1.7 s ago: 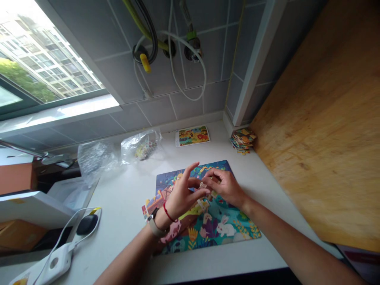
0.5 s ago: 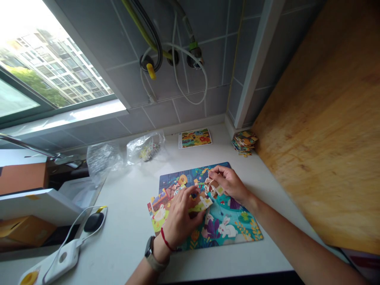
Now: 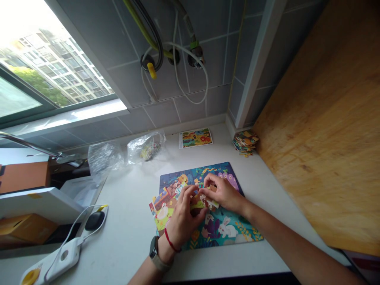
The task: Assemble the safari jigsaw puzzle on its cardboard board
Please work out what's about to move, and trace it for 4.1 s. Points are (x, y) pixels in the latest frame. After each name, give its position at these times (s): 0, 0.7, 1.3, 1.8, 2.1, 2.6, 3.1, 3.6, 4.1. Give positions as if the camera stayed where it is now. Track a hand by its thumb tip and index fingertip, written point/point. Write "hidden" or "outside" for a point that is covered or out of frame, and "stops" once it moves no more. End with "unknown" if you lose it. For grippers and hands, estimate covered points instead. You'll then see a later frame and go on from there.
stack of jigsaw pieces: (209, 196) (212, 192) (214, 189) (214, 188) (211, 185) (213, 186) (214, 182) (207, 192) (208, 184)
joined section of jigsaw pieces: (168, 203) (168, 203) (168, 203) (168, 203) (168, 203) (168, 203) (168, 203) (168, 203) (178, 197)
pink jigsaw pieces: hidden (190, 211) (185, 212) (187, 203) (204, 197) hidden hidden hidden hidden
left hand: (200, 206)/(197, 187) (190, 218)/(188, 200) (188, 214)/(185, 203) (192, 204)/(188, 190) (211, 199)/(208, 185) (212, 211)/(204, 182) (207, 209)/(211, 195) (204, 203)/(206, 191) (183, 208)/(173, 182)
right hand: (198, 189)/(204, 189) (203, 181)/(205, 183) (204, 180)/(205, 183) (205, 176)/(205, 180) (208, 171)/(205, 177) (206, 175)/(205, 173) (209, 170)/(208, 168) (201, 195)/(197, 187) (202, 187)/(200, 178)

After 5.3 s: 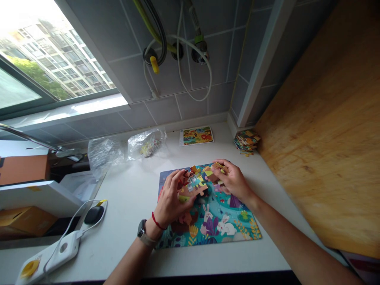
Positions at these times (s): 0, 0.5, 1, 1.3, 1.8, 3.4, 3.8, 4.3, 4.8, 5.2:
stack of jigsaw pieces: (216, 174) (219, 176) (210, 179) (211, 178) (214, 175) (209, 184) (210, 179) stops
joined section of jigsaw pieces: (191, 184) (203, 180) hidden hidden hidden hidden hidden hidden hidden hidden
left hand: (192, 194)/(185, 171) (207, 193)/(200, 167) (211, 199)/(201, 168) (202, 191)/(199, 168) (199, 190)/(201, 172) (212, 204)/(207, 173) (214, 201)/(201, 181) (207, 193)/(205, 187) (205, 195)/(204, 186) (200, 194)/(200, 189)
right hand: (211, 168)/(212, 164) (217, 161)/(210, 168) (206, 174)/(207, 169) (206, 174)/(208, 167) (209, 170)/(211, 165) (205, 173)/(201, 171) (208, 167)/(207, 168) (209, 167)/(209, 168) (210, 168)/(211, 169) (208, 170)/(208, 168)

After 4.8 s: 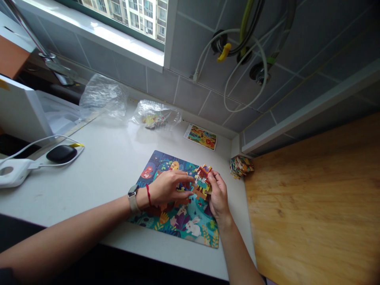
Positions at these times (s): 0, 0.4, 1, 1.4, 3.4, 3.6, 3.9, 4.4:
stack of jigsaw pieces: (203, 181) (201, 180) (200, 180) (199, 178) (198, 176) (204, 176) (213, 175) (202, 176)
left hand: (192, 193)/(194, 185) (188, 190)/(190, 185) (196, 187)/(189, 184) (196, 188)/(186, 183) (191, 182)/(193, 173) (189, 196)/(194, 166) (179, 210)/(197, 179) (190, 182)/(192, 181)
right hand: (208, 172)/(207, 173) (208, 173)/(205, 171) (208, 173)/(206, 172) (205, 173)/(203, 173) (196, 180)/(200, 168) (205, 175)/(207, 166) (216, 172)/(220, 164) (202, 176)/(206, 164)

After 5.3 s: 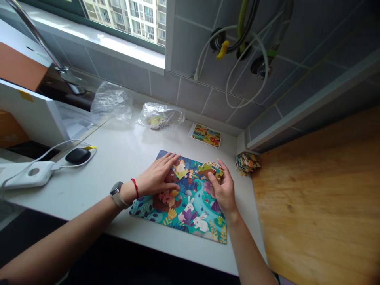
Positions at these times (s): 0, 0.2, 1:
left hand: (178, 186)/(180, 156) (181, 185)/(183, 159) (177, 184)/(187, 164)

